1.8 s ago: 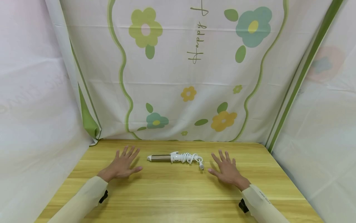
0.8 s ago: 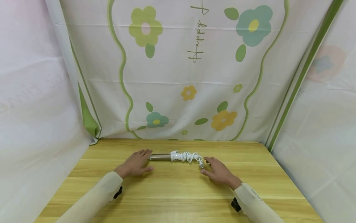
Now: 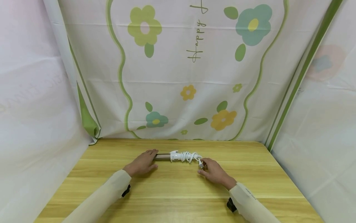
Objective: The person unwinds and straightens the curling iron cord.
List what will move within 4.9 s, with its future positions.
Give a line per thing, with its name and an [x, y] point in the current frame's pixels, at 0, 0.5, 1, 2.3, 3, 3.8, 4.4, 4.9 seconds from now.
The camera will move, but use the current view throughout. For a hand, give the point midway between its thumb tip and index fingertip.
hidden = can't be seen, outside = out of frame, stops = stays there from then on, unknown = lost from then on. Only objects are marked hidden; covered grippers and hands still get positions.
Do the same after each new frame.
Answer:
right hand: [199, 167] [199, 166] [199, 167] [204, 160] stops

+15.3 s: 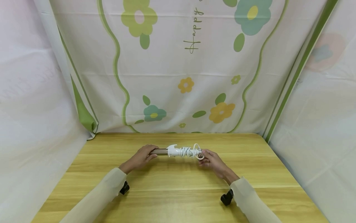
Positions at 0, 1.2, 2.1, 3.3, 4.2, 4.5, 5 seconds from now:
white and gold curling iron with cord: [172, 151] [171, 155] [168, 148] [167, 153] [166, 148] stops
right hand: [201, 152] [204, 153] [204, 166] [212, 149] [216, 164] [217, 171] [223, 168]

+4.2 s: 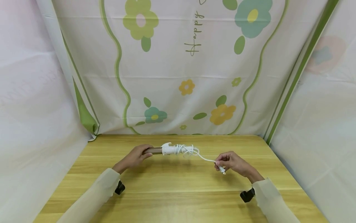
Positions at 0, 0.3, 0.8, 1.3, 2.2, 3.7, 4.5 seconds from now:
right hand: [217, 166] [218, 173] [223, 169] [226, 169] [205, 160] [211, 150] [211, 166]

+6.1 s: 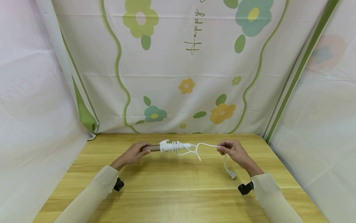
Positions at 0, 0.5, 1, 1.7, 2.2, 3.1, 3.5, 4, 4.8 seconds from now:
right hand: [218, 149] [215, 157] [216, 160] [218, 162] [216, 161] [186, 152] [182, 152] [183, 154] [192, 145]

